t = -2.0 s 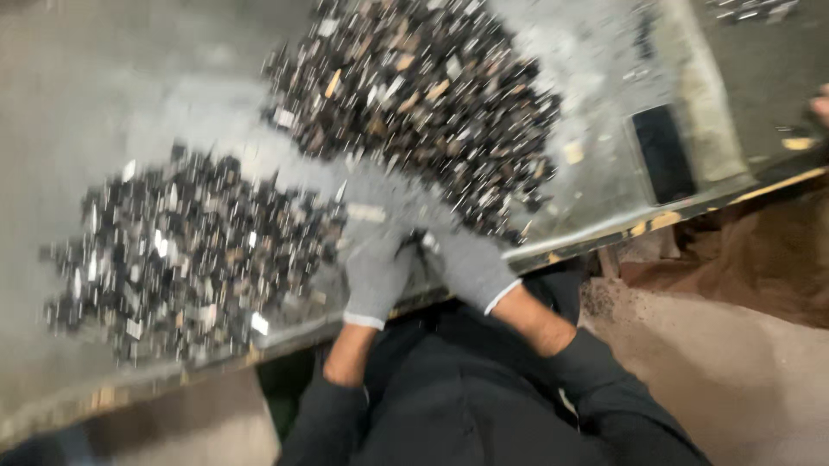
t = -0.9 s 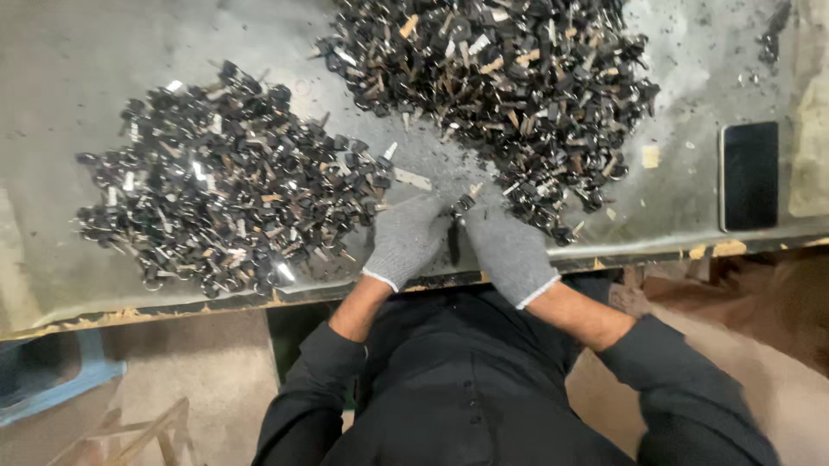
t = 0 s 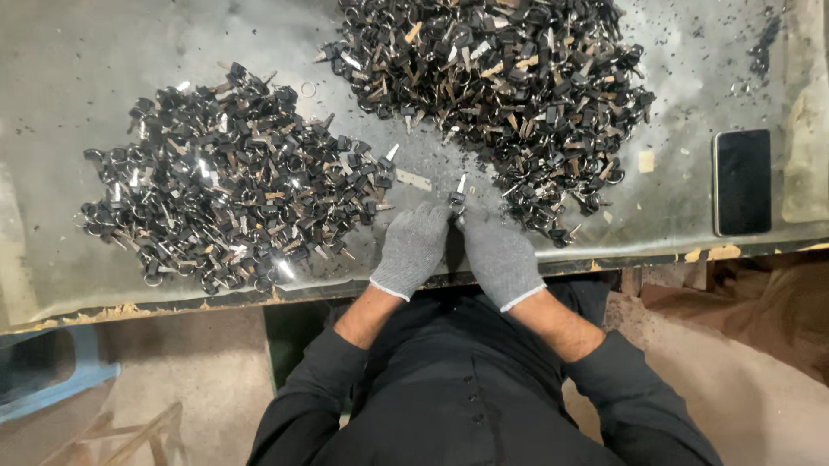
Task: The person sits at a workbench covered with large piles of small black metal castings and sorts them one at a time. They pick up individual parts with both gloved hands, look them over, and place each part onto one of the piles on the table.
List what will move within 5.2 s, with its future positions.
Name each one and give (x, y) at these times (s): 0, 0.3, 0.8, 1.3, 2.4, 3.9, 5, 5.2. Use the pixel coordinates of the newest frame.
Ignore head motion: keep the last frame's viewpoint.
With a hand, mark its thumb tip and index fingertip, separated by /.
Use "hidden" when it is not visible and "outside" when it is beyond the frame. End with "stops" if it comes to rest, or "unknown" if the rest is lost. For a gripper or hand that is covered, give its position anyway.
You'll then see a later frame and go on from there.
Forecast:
left hand: (442, 227)/(446, 213) (442, 232)/(446, 213) (442, 224)/(444, 198) (445, 227)/(438, 218) (432, 168)/(418, 164) (444, 223)/(447, 209) (442, 227)/(441, 201) (442, 232)/(454, 211)
right hand: (473, 226)/(478, 205) (473, 229)/(481, 218) (468, 226)/(481, 223) (467, 229)/(478, 213) (467, 232)/(477, 214) (477, 226)/(475, 206) (463, 233)/(471, 209) (475, 236)/(479, 203)

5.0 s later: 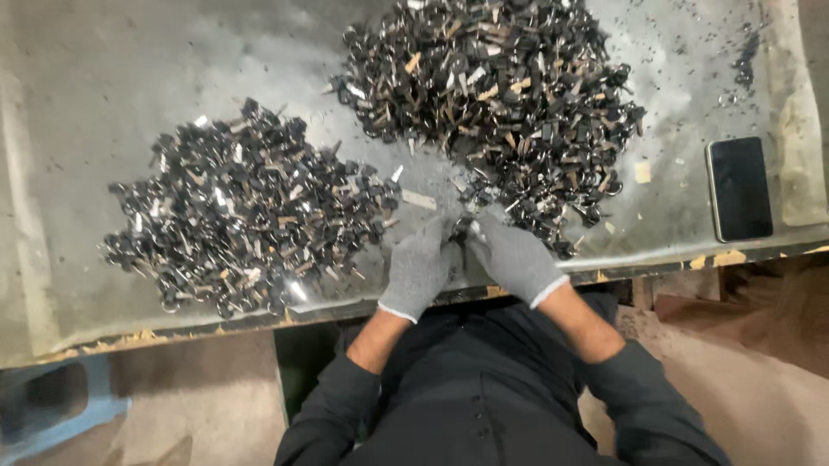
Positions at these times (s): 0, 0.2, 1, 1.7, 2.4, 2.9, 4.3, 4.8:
black-headed keys on a ring: (461, 227) (462, 224) (464, 238) (467, 237) (469, 237) (468, 235) (458, 236) (385, 210)
left hand: (447, 245)/(445, 220) (447, 250)/(457, 230) (451, 262)/(446, 261) (455, 264)/(450, 262) (455, 241)/(456, 224) (455, 254)/(457, 242) (448, 262)/(446, 259) (405, 226)/(399, 231)
right hand: (468, 251)/(474, 227) (480, 253)/(481, 221) (468, 261)/(480, 254) (475, 260)/(482, 233) (487, 266)/(497, 243) (479, 255)/(489, 243) (481, 258)/(486, 248) (473, 259)/(481, 241)

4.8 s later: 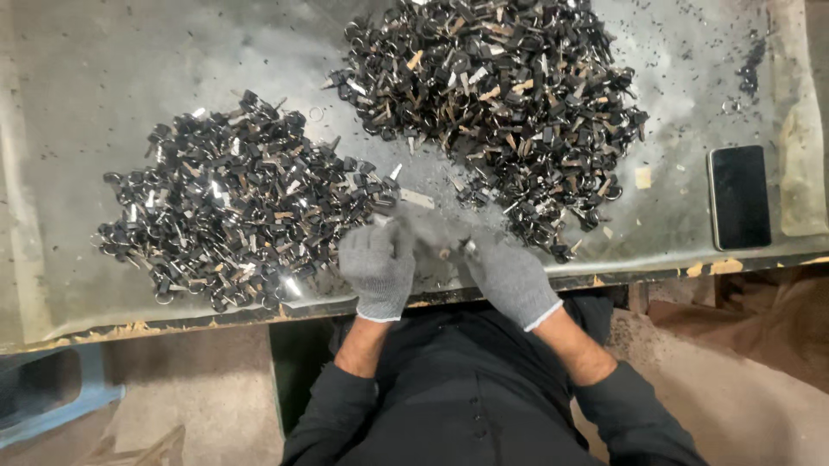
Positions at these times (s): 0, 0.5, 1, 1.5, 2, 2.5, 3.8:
black-headed keys on a ring: (473, 193) (463, 220) (463, 215) (460, 221) (463, 226) (462, 227) (453, 220)
left hand: (404, 224)/(398, 228) (450, 236)/(439, 210) (446, 236)/(449, 221) (446, 237)/(450, 224) (445, 247)/(450, 235) (444, 247)/(448, 232) (450, 246)/(448, 226)
right hand: (472, 259)/(480, 241) (469, 257)/(481, 231) (479, 241)/(481, 232) (461, 248)/(466, 240) (481, 246)/(486, 224) (465, 258)/(471, 241) (463, 249)/(478, 241)

